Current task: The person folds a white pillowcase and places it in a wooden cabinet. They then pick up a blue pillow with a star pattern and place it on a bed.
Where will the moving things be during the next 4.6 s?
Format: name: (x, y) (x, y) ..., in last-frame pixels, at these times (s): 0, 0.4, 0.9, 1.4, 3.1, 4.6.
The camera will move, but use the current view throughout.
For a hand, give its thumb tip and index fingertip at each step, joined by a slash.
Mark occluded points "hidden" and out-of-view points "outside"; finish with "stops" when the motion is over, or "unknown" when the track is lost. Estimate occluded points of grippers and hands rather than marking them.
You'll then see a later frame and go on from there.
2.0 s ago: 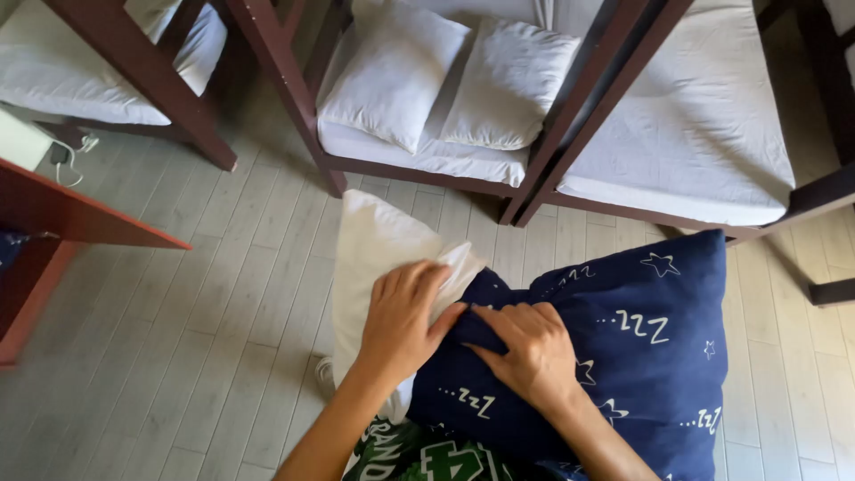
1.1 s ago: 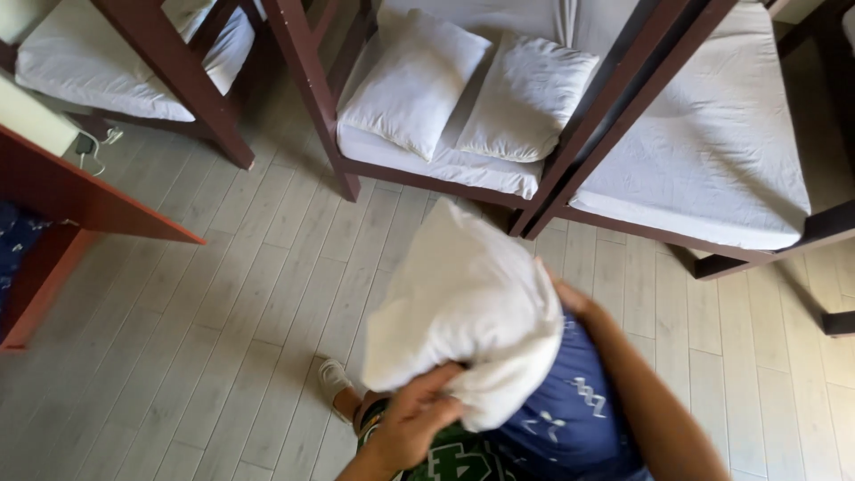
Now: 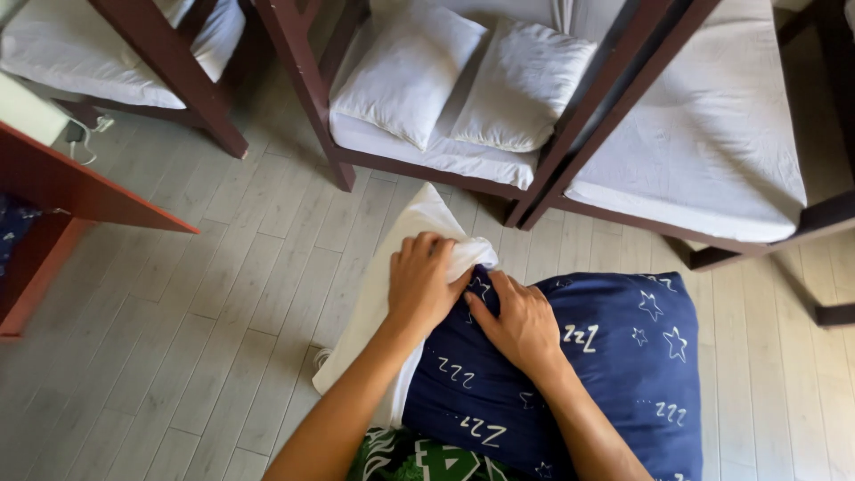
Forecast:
white pillowcase: (385, 294) (430, 330) (402, 298) (431, 316) (562, 303) (619, 315)
blue pillow with star pattern: (561, 374) (580, 366) (565, 382) (553, 396) outside outside
left hand: (468, 273)/(455, 242) (453, 238)/(436, 242) (470, 342)/(444, 290) (402, 432)/(392, 414) (479, 278)/(474, 274) (601, 365)/(595, 324)
right hand: (473, 298)/(493, 276) (482, 309)/(501, 284) (481, 306)/(502, 289) (526, 290)/(537, 289) (663, 420)/(669, 429) (604, 392)/(626, 401)

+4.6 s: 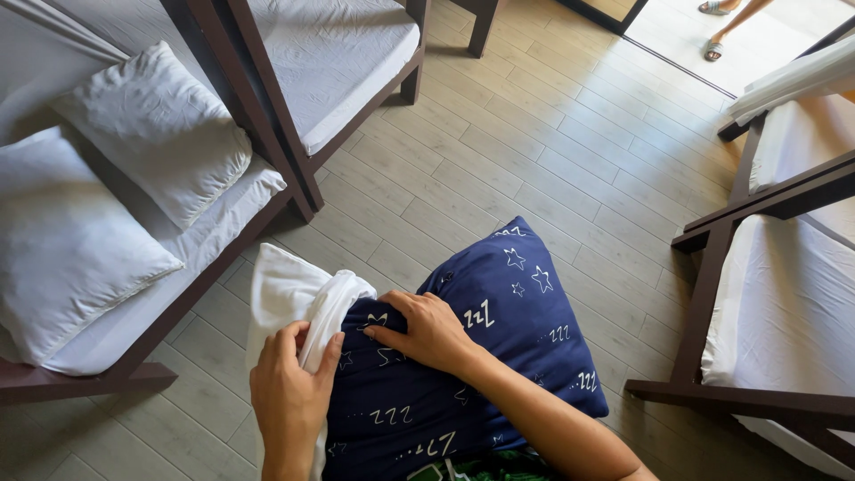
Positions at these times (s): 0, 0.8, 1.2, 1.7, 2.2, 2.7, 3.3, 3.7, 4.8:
white pillowcase: (294, 310) (303, 308) (325, 348) (322, 389) (295, 423) (314, 391) (265, 392) (221, 409) (203, 406)
blue pillow with star pattern: (461, 361) (465, 363) (458, 362) (446, 360) (461, 463) (435, 376) (420, 380) (425, 377) (359, 411)
left hand: (341, 334)/(306, 329) (344, 331)/(303, 317) (317, 287)/(269, 271) (290, 304)/(280, 293) (372, 463)/(321, 441) outside (266, 456)/(253, 430) (301, 444)/(257, 445) (208, 444)/(220, 433)
right hand: (367, 333)/(381, 307) (374, 341)/(384, 311) (379, 343)/(388, 312) (407, 350)/(405, 306) (352, 252)/(341, 258) (346, 317)/(340, 320) (344, 294)/(354, 299) (339, 296)/(352, 296) (258, 368)/(279, 346)

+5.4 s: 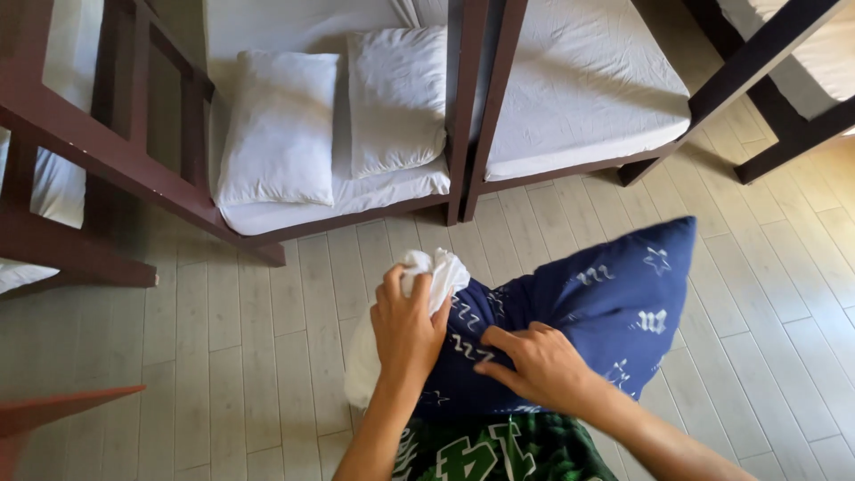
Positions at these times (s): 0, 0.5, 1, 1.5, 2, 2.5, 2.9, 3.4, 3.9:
white pillowcase: (407, 294) (456, 324) (428, 310) (424, 313) (403, 336) (410, 363) (388, 367) (387, 352) (383, 344)
blue pillow with star pattern: (554, 327) (569, 382) (557, 378) (515, 365) (512, 340) (510, 323) (491, 326) (496, 332) (488, 334)
left hand: (449, 297)/(428, 278) (495, 412)/(468, 390) (505, 361)/(482, 315) (414, 359)/(399, 340) (419, 291)/(415, 287) (420, 258)/(399, 262) (358, 276)/(364, 260) (385, 352)/(335, 326) (399, 421)/(370, 381)
right hand: (482, 366)/(493, 342) (470, 251)/(454, 262) (466, 272)/(459, 268) (485, 265)/(481, 272) (454, 260)/(460, 254) (435, 278)/(442, 262) (425, 273)/(431, 263) (431, 264)/(437, 257) (426, 263)/(428, 262)

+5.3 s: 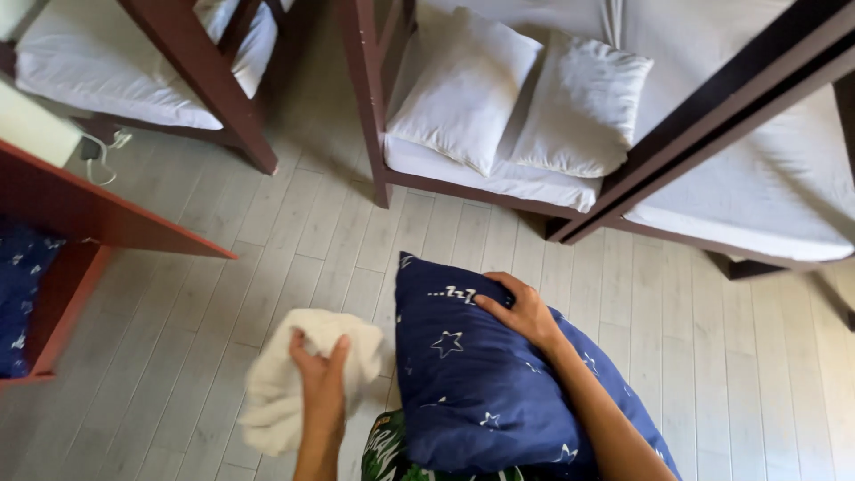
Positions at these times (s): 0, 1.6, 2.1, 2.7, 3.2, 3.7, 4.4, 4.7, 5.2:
white pillowcase: (305, 374) hidden (436, 293) (492, 333) (478, 313) (485, 302) (527, 296) (551, 306) (548, 310)
blue pillow with star pattern: (501, 374) (640, 33) (583, 23) stops
right hand: (478, 298)/(485, 277) (606, 156)/(606, 137) (503, 268)/(491, 263) (497, 316)/(479, 301) (509, 282)/(499, 251) (555, 295)/(551, 294) (578, 341)/(580, 336) (591, 317)/(586, 320) (580, 311)/(578, 307)

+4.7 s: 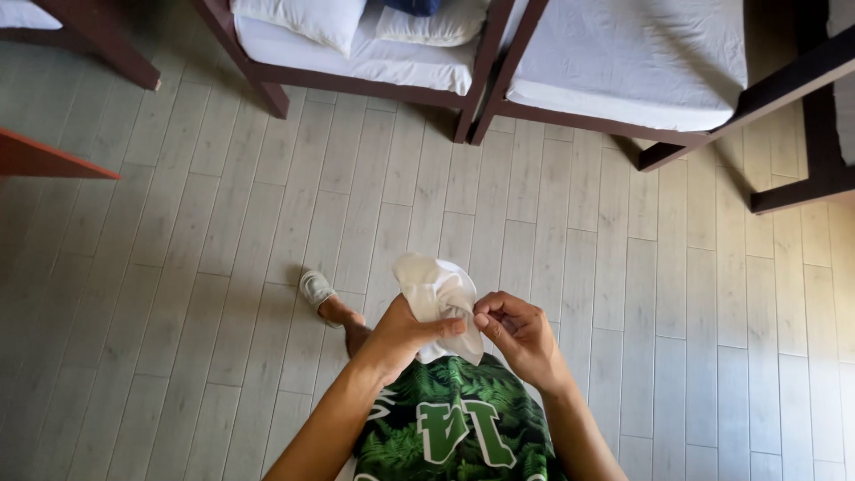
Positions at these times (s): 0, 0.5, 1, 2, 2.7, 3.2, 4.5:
white pillowcase: (441, 305) (440, 307) (444, 306) (449, 299) (450, 272) (397, 276) (361, 280)
left hand: (459, 322)/(461, 297) (448, 325)/(458, 291) (444, 312)/(457, 285) (336, 245)/(356, 239) (299, 220)/(298, 217) (411, 273)/(430, 255) (326, 293)/(341, 237)
right hand: (479, 316)/(477, 318) (475, 307)/(476, 302) (470, 321)/(470, 282) (592, 313)/(580, 312) (633, 300)/(623, 300) (461, 310)/(475, 268) (444, 292)/(429, 279)

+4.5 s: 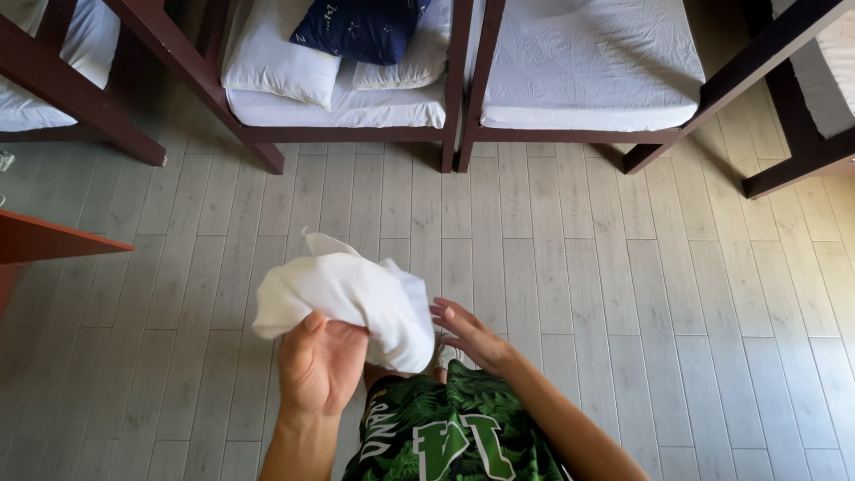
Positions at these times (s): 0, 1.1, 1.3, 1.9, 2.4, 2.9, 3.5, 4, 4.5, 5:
white pillowcase: (350, 301) (433, 314) (425, 311) (406, 314) (404, 316) (422, 327) (427, 340) (445, 350) (446, 343) (443, 304)
left hand: (316, 315)/(328, 264) (349, 320)/(402, 308) (382, 327)/(403, 306) (423, 336)/(422, 304) (417, 329)/(416, 308) (427, 324)/(433, 308) (435, 331)/(447, 320) (454, 357)/(463, 337) (443, 337)/(453, 323) (349, 317)/(367, 286)
right hand: (448, 309)/(435, 300) (514, 265)/(493, 264) (515, 271)/(508, 258) (439, 329)/(437, 306) (452, 320)/(450, 325) (465, 306)/(463, 314) (460, 305)/(459, 305) (468, 290)/(465, 291) (478, 317)/(465, 306) (619, 275)/(607, 271)

